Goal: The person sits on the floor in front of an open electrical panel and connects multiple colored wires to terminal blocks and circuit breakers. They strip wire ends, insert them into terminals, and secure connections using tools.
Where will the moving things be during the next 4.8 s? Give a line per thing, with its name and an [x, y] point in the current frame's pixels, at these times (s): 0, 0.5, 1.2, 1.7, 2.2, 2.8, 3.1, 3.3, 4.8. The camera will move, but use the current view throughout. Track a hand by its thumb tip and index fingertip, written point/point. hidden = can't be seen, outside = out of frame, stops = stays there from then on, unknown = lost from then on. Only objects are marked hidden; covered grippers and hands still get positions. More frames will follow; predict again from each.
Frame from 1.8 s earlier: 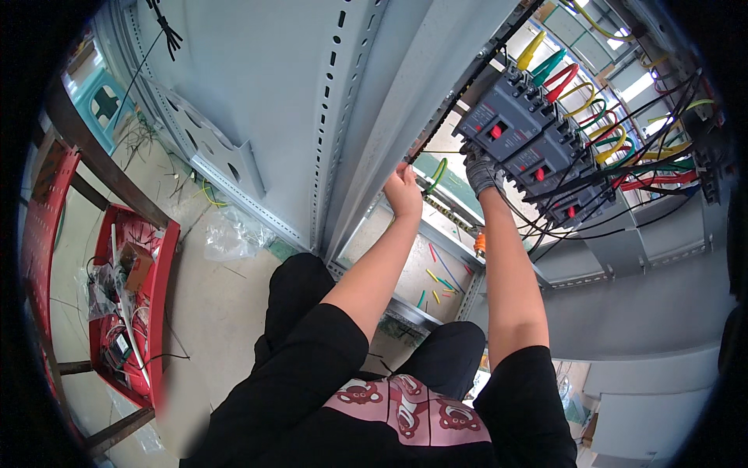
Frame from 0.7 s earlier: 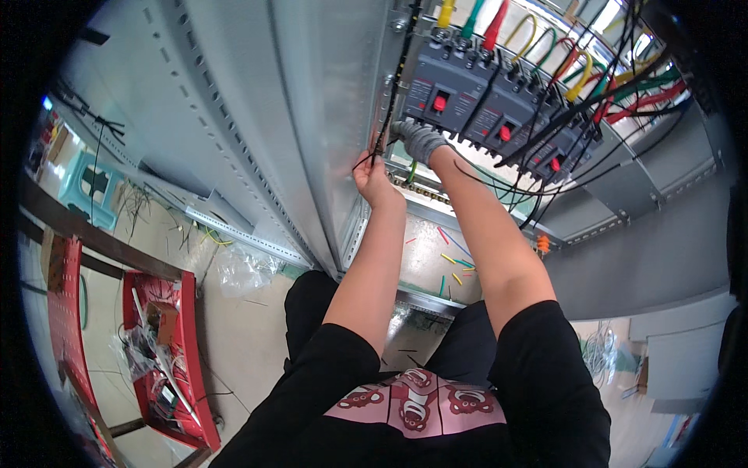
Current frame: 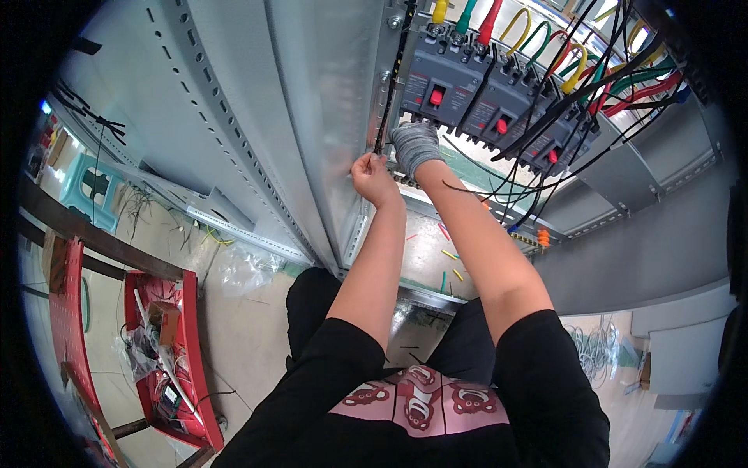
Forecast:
left hand: [373, 155]/[369, 155] [380, 163]/[369, 155] [375, 165]/[361, 158] [378, 163]/[364, 159] [385, 170]/[369, 163] [374, 163]/[367, 155] [375, 168]/[361, 166] [368, 166]/[365, 169] [388, 161]/[388, 158]
right hand: [404, 151]/[401, 144] [423, 114]/[422, 101] [426, 111]/[425, 99] [426, 111]/[425, 100] [431, 116]/[429, 106] [412, 131]/[407, 123] [397, 147]/[391, 144] [403, 148]/[396, 142] [408, 152]/[405, 147]

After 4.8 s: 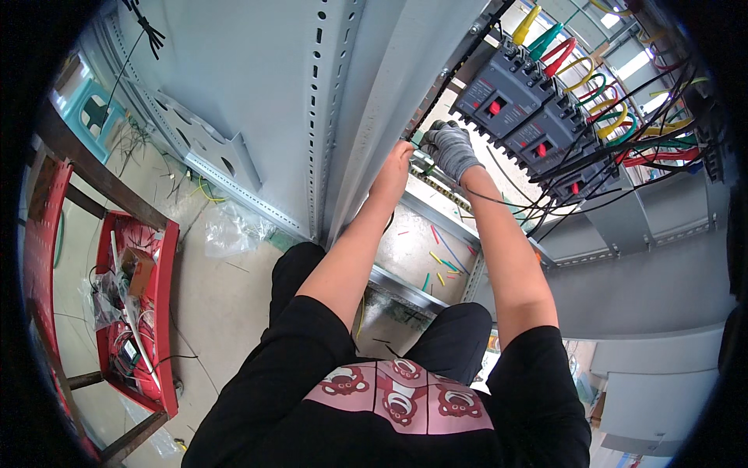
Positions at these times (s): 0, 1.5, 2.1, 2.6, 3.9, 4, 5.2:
black spiral-wrapped bundle of yellow and black wires: [414, 135] [405, 145] [414, 132] [413, 140] [408, 137] [409, 137] [405, 198]
left hand: [411, 152]/[411, 150] [400, 156]/[396, 153] [397, 158]/[394, 155] [396, 152]/[393, 150] [399, 156]/[394, 155] [399, 156]/[395, 156] [410, 206]/[414, 212]
right hand: [430, 148]/[427, 143] [410, 174]/[405, 163] [404, 137]/[416, 138] [406, 139]/[411, 140] [408, 154]/[411, 155] [410, 153]/[413, 154] [376, 272]/[375, 261]

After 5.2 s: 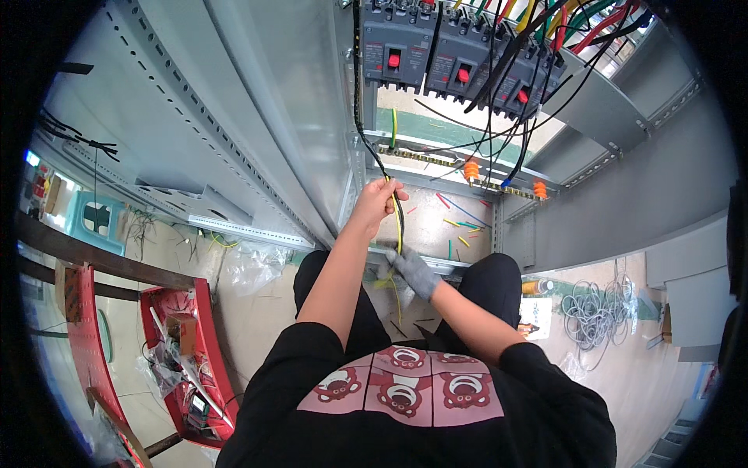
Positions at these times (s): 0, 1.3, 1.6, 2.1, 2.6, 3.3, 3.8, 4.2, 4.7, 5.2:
black spiral-wrapped bundle of yellow and black wires: [387, 178] [363, 120] [370, 117] [383, 133] [390, 137] [385, 133] [379, 129] [388, 140] [391, 141] [384, 142]
left hand: [394, 183]/[401, 187] [382, 126]/[381, 128] [389, 121]/[387, 120] [401, 170]/[394, 150] [429, 178]/[435, 165] [379, 137]/[375, 136] [365, 137]/[362, 135] [378, 137]/[375, 139] [366, 130]/[367, 134] [362, 135]/[353, 135]
right hand: [386, 256]/[384, 246] [407, 123]/[403, 121] [390, 129]/[385, 122] [429, 126]/[434, 125] [507, 158]/[513, 157] [531, 188]/[535, 184] [504, 235]/[507, 233] [498, 239]/[500, 238] [493, 234]/[496, 232] [435, 174]/[435, 161]

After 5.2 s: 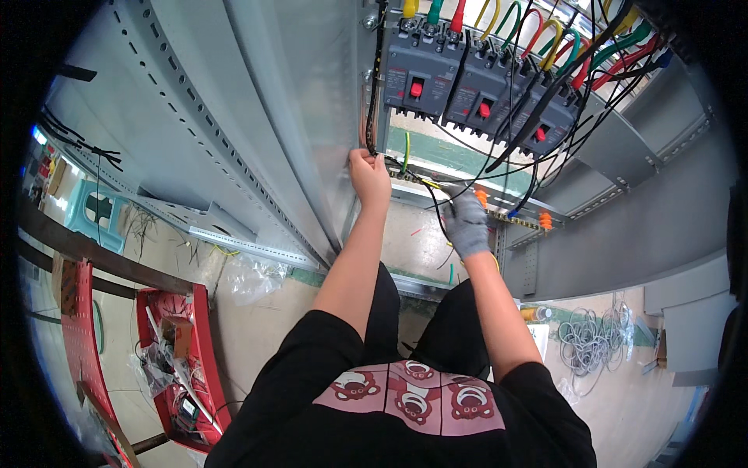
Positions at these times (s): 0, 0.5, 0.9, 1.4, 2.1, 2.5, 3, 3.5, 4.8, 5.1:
black spiral-wrapped bundle of yellow and black wires: [397, 165] [393, 160] [391, 157] [421, 168] [418, 170] [424, 170] [427, 173] [432, 178] [421, 168] [424, 169]
left hand: [375, 156]/[367, 154] [375, 143]/[366, 143] [369, 146]/[362, 146] [428, 182]/[430, 179] [429, 176]/[426, 179] [424, 172]/[428, 167] [430, 176]/[430, 181] [431, 178]/[431, 182] [425, 171]/[428, 172] [430, 175]/[433, 177]
right hand: [446, 202]/[447, 188] [421, 169]/[420, 169] [416, 167]/[419, 165] [436, 176]/[438, 181] [437, 181]/[439, 174] [447, 175]/[445, 183] [454, 177]/[457, 174] [483, 204]/[478, 208] [442, 177]/[446, 176] [446, 171]/[446, 166]

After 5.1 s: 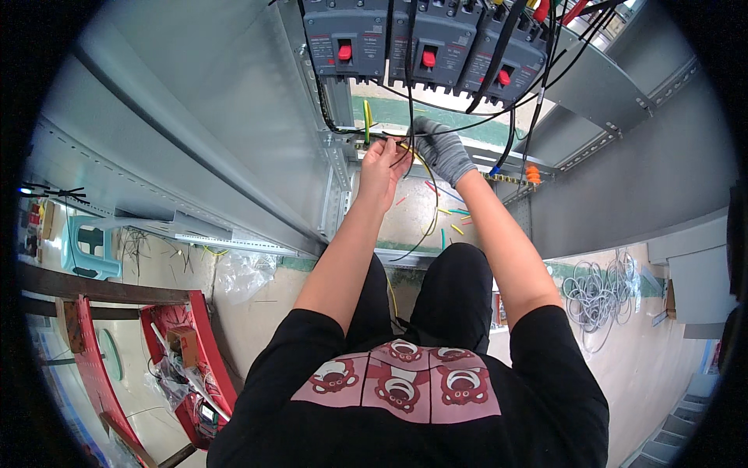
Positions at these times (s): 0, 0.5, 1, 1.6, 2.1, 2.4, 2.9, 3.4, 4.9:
black spiral-wrapped bundle of yellow and black wires: [386, 137] [390, 140] [388, 139] [396, 142] [388, 149] [389, 148] [390, 143] [413, 151] [409, 142]
left hand: [393, 142]/[397, 143] [404, 144]/[407, 145] [407, 143]/[408, 146] [408, 143]/[414, 141] [408, 157]/[412, 161] [427, 170]/[431, 185] [411, 156]/[417, 148] [424, 158]/[426, 164] [424, 140]/[431, 143]
right hand: [408, 135]/[408, 130] [421, 154]/[422, 155] [416, 148]/[417, 144] [427, 161]/[433, 167] [422, 158]/[423, 156] [426, 158]/[422, 149] [426, 151]/[425, 159] [436, 169]/[438, 158] [435, 157]/[439, 147]

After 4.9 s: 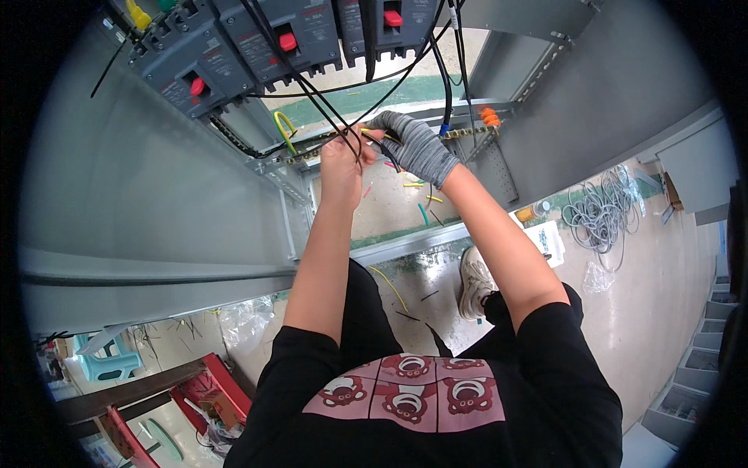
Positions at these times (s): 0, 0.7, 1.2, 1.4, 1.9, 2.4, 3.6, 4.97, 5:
black spiral-wrapped bundle of yellow and black wires: [341, 135] [344, 118] [341, 126] [338, 128] [337, 125] [338, 126] [344, 128] stops
left hand: [356, 126]/[365, 127] [354, 118]/[352, 113] [356, 122]/[357, 116] [355, 122]/[357, 116] [351, 116]/[355, 110] [355, 124]/[357, 118] [355, 128]/[356, 121] [363, 127]/[364, 123] [363, 125]/[365, 122]
right hand: [377, 140]/[377, 127] [376, 113]/[380, 109] [404, 127]/[392, 108] [393, 113]/[389, 108] [352, 135]/[359, 134] [373, 121]/[369, 124] [380, 119]/[379, 123] [388, 109]/[376, 132] [388, 109]/[376, 131]

